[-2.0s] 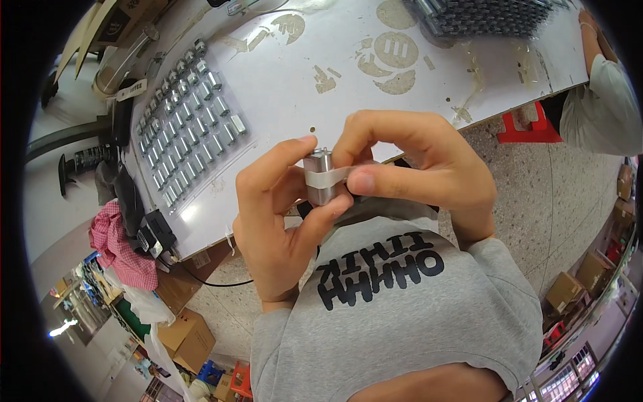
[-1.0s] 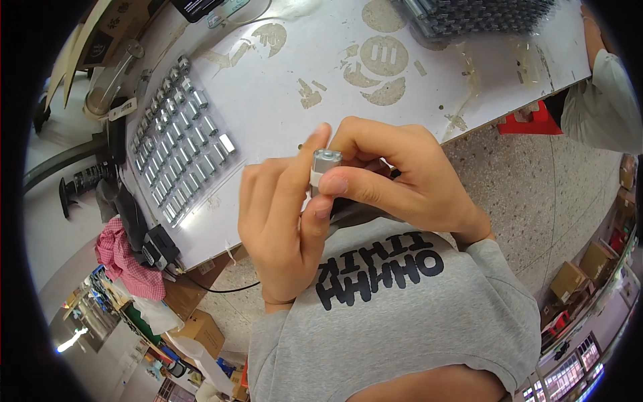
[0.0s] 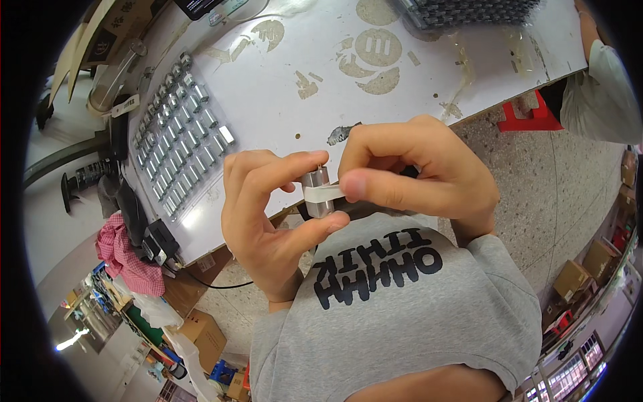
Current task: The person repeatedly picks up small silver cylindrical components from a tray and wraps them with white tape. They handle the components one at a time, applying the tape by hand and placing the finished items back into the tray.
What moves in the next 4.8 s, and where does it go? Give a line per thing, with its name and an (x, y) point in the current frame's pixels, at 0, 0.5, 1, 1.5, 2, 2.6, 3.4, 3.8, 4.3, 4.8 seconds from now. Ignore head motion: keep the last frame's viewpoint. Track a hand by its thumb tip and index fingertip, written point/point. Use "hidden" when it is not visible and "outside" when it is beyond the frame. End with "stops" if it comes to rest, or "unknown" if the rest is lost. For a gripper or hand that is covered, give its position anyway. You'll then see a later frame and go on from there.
small silver cylindrical component: (318, 192) (305, 199) (324, 178) (332, 196) (341, 220) (337, 219) (332, 231) (333, 228) (324, 217) (337, 201)
roll of white tape: (340, 188) hidden hidden hidden hidden (387, 203) (402, 210) (393, 215) (379, 222) (392, 196)
left hand: (358, 220)/(310, 158) (317, 221)/(293, 180) (325, 194)/(323, 161) (367, 221)/(322, 167) (368, 283)/(336, 163) (359, 231)/(335, 195) (362, 249)/(319, 213) (364, 264)/(288, 204) (311, 274)/(299, 164) (348, 226)/(311, 177)
right hand: (354, 193)/(359, 193) (341, 214)/(333, 190) (346, 176)/(343, 175) (354, 198)/(356, 197) (354, 228)/(352, 225) (366, 226)/(367, 203) (361, 229)/(375, 222) (342, 224)/(348, 220) (357, 237)/(357, 225) (359, 216)/(370, 207)

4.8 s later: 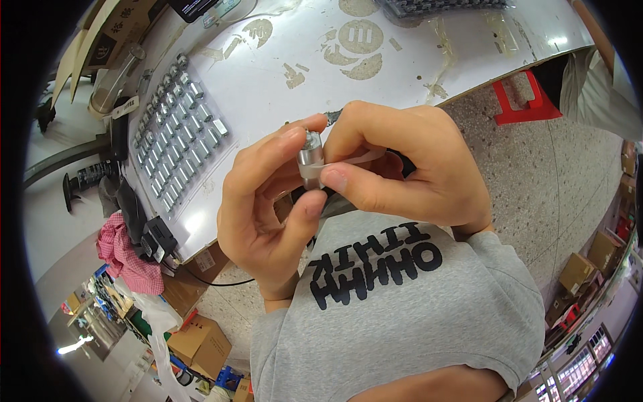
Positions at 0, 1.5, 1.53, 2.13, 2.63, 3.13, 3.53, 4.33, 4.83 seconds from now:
small silver cylindrical component: (312, 161) (277, 125) (260, 115) (160, 27) (147, 25) hidden hidden (128, 161) (145, 160)
roll of white tape: (370, 157) hidden hidden hidden hidden hidden hidden (354, 213) (505, 132)
left hand: (327, 190)/(285, 135) (268, 117)/(281, 108) (255, 109)/(268, 100) (200, 13)/outside (171, 6)/(151, 5) outside (164, 1)/(176, 4) (133, 171)/(128, 144) (144, 163)/(142, 156)
right hand: (337, 178)/(348, 169) (307, 147)/(309, 145) (311, 139)/(313, 138) (348, 77)/(340, 99) (317, 78)/(311, 96) (311, 92)/(305, 109) (308, 87)/(307, 106) (448, 72)/(438, 96) (611, 134)/(607, 150)

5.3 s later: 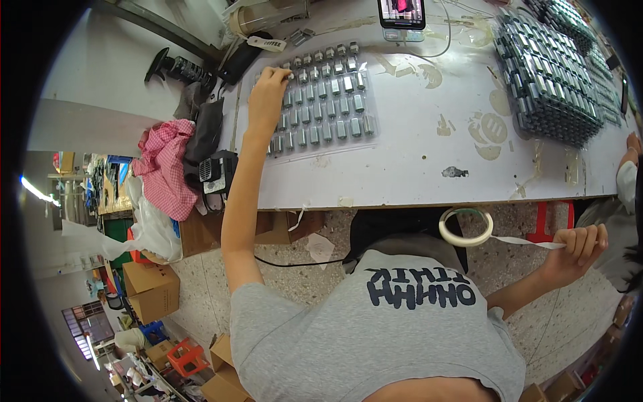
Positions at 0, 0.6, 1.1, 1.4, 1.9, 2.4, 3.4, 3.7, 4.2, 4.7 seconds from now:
roll of white tape: (465, 226) (504, 205) (508, 204) (511, 203) (513, 205) (496, 216) (558, 287) (558, 279) (557, 264) (555, 268)
left hand: (286, 81)/(287, 73) (278, 78)/(281, 71) (288, 88)/(282, 74) (289, 90)/(286, 78) (288, 82)/(289, 75) (288, 73)/(291, 69) (287, 81)/(285, 69) (286, 81)/(285, 70) (266, 83)/(266, 73) (279, 88)/(279, 76)
right hand: (605, 238)/(598, 248) (599, 196)/(594, 208) unknown

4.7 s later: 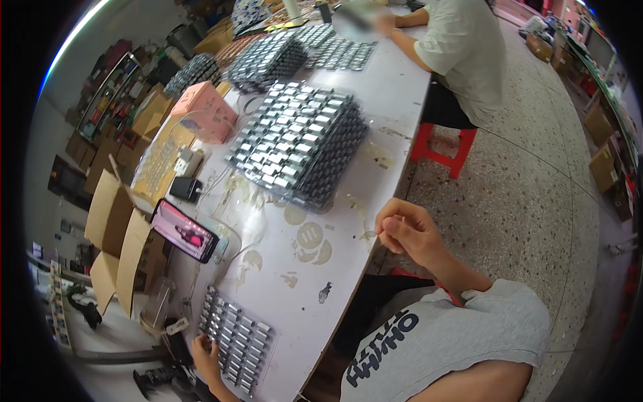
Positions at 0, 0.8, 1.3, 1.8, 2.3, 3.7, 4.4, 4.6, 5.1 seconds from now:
small silver cylindrical component: hidden hidden hidden (330, 291) (347, 292) hidden (322, 290) (317, 290) (325, 294)
roll of white tape: (427, 257) (438, 251) (419, 296) (399, 245) hidden hidden (410, 281) (406, 280) (396, 278)
left hand: (214, 344)/(205, 338) (207, 335)/(199, 328) (341, 302)/(345, 284) (344, 293)/(339, 272) (355, 296)/(348, 284) (332, 292)/(325, 289) (330, 294)/(325, 285) (331, 294)/(324, 286) (336, 297)/(328, 287)
right hand: (391, 220)/(382, 232) (379, 260)/(364, 268) (356, 295)/(345, 299) (365, 280)/(342, 269) (360, 284)/(333, 261) (352, 296)/(353, 296) (351, 300)/(351, 308) (347, 301)/(350, 310) (350, 297)/(353, 314)

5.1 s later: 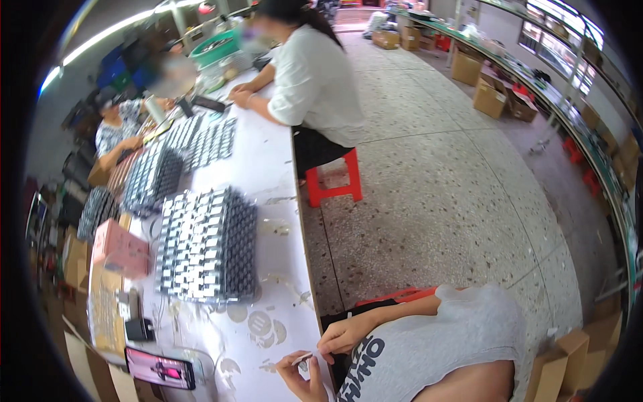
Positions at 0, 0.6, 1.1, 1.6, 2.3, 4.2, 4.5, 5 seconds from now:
small silver cylindrical component: (302, 362) (308, 364) hidden hidden (283, 357) hidden (300, 376) outside
roll of white tape: (350, 316) hidden hidden hidden (332, 347) (336, 335) (336, 340) (336, 350)
left hand: (313, 358)/(301, 355) (321, 356)/(302, 354) (315, 356)/(302, 353) (305, 362)/(299, 362) (291, 347)/(287, 344) (299, 356)/(292, 356) (298, 375)/(294, 378) outside
right hand: (323, 352)/(337, 363) (325, 354)/(334, 365) (318, 345)/(326, 347) (304, 355)/(313, 357) (298, 350)/(294, 357) (311, 342)/(308, 345) (309, 348)/(309, 351) (288, 338)/(290, 340)

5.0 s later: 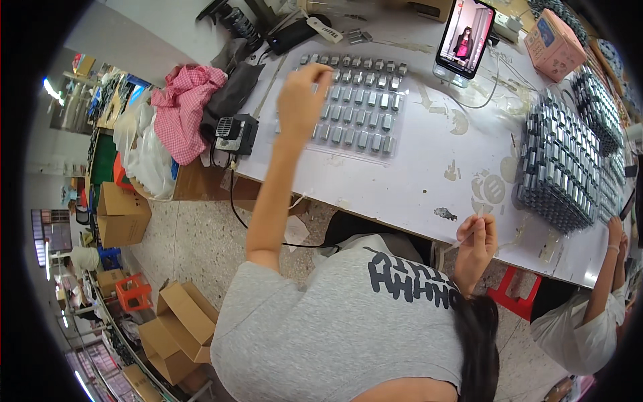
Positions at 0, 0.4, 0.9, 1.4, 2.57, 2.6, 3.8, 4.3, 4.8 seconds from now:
small silver cylindrical component: (328, 76) (296, 57) hidden hidden hidden hidden hidden hidden hidden
roll of white tape: (442, 257) (458, 244) (453, 249) (447, 255) hidden hidden (448, 249) stops
left hand: (330, 76)/(328, 72) (296, 57)/(295, 53) (309, 79)/(304, 69) (305, 76)/(302, 69) (539, 335)/(563, 325) outside/(534, 392) unknown
right hand: (480, 221)/(475, 219) (480, 216)/(475, 215) (474, 216)/(473, 214) (474, 216)/(473, 213) (465, 218)/(465, 216) stops

